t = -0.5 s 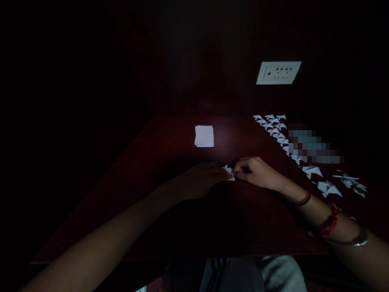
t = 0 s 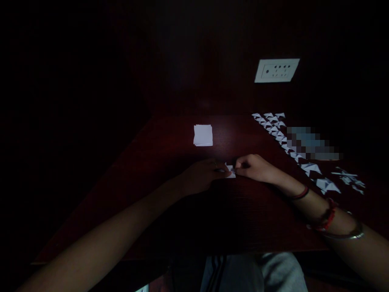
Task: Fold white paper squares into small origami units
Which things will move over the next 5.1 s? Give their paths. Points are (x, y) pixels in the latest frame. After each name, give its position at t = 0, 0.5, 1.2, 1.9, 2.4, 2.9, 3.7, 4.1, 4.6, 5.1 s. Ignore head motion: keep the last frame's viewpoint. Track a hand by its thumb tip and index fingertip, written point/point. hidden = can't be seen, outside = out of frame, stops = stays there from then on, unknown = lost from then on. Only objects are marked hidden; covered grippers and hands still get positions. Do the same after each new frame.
left hand: (214, 178)/(233, 176) (215, 178)/(232, 175) (213, 176)/(233, 174) (211, 176)/(234, 173) (212, 176)/(233, 174) (213, 177)/(231, 173) (222, 182)/(227, 171) (222, 188)/(230, 173) (220, 180)/(229, 173) (219, 179)/(228, 172)
right hand: (237, 171)/(238, 174) (238, 170)/(238, 174) (240, 168)/(241, 171) (245, 174)/(236, 178) (244, 175)/(233, 177) (243, 177)/(229, 176) (238, 171)/(232, 170) (232, 171)/(231, 171) (234, 170)/(229, 172) (235, 173)/(230, 175)

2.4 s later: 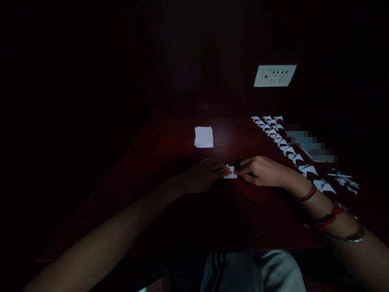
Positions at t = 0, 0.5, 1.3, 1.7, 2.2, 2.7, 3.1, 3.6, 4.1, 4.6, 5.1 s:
left hand: (213, 177)/(233, 175) (214, 178)/(232, 174) (223, 183)/(228, 172) (223, 189)/(231, 174) (221, 181)/(230, 174) stops
right hand: (244, 176)/(233, 178) (243, 178)/(230, 177) (238, 173)/(233, 171) (233, 172)/(231, 172) (235, 171)/(230, 173) (235, 174)/(230, 176) (237, 176)/(230, 179) (240, 176)/(229, 180) (239, 176)/(226, 176) (243, 173)/(237, 176) (241, 179)/(234, 181)

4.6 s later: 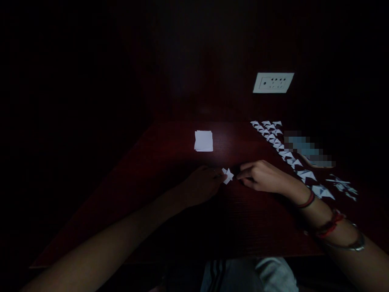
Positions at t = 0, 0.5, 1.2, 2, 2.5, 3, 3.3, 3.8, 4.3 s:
left hand: (220, 184)/(229, 179) (219, 186)/(231, 179) (221, 181)/(229, 178) (219, 176)/(225, 169) (217, 188)/(228, 184) (212, 187)/(227, 181) (218, 185)/(227, 181) (218, 189)/(228, 182) (218, 190)/(230, 185)
right hand: (243, 178)/(236, 181) (241, 184)/(234, 186) (239, 186)/(228, 181) (237, 177)/(240, 177) (242, 184)/(233, 188) (242, 182)/(232, 185) (237, 186)/(231, 184) (233, 188)/(230, 185) (234, 188)/(231, 188)

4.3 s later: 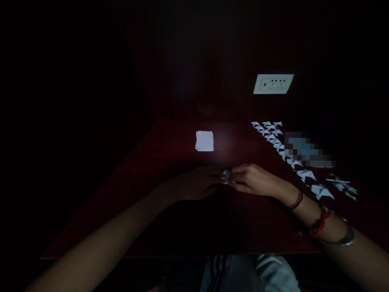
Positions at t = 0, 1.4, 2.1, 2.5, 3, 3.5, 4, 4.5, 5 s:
left hand: (218, 188)/(229, 183) (214, 185)/(232, 186) (210, 185)/(231, 185) (212, 183)/(229, 184) (209, 183)/(227, 184) (208, 182)/(226, 184) (209, 186)/(225, 183) (210, 185)/(224, 183) (213, 186)/(225, 183)
right hand: (233, 186)/(230, 187) (231, 179)/(230, 180) (242, 184)/(234, 188) (238, 185)/(234, 188) (245, 180)/(237, 186) (239, 185)/(231, 186) stops

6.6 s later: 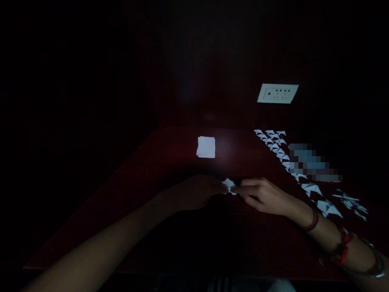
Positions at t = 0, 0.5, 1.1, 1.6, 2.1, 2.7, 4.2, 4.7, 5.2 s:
right hand: (245, 197)/(234, 196) (245, 192)/(233, 189) (241, 198)/(232, 193) (242, 197)/(234, 192) (240, 192)/(237, 194) (237, 187)/(237, 191) (239, 186)/(239, 187) (248, 192)/(236, 191) (246, 194)/(232, 191)

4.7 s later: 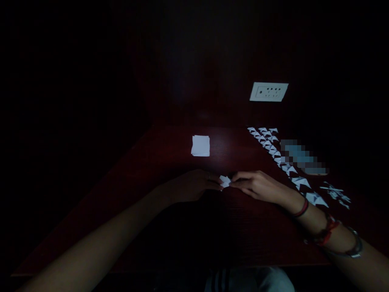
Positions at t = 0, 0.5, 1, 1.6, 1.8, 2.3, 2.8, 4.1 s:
left hand: (208, 187)/(226, 190) (213, 194)/(226, 191) (213, 194)/(225, 190) (210, 193)/(225, 191) (208, 191)/(226, 192) (208, 191)/(228, 191) (209, 193)/(231, 189) (213, 196)/(229, 190)
right hand: (241, 188)/(229, 188) (240, 190)/(226, 188) (240, 188)/(232, 191) (241, 188)/(231, 190) (243, 179)/(232, 178) (230, 177)/(225, 174) (232, 180)/(228, 177) (234, 182)/(229, 186)

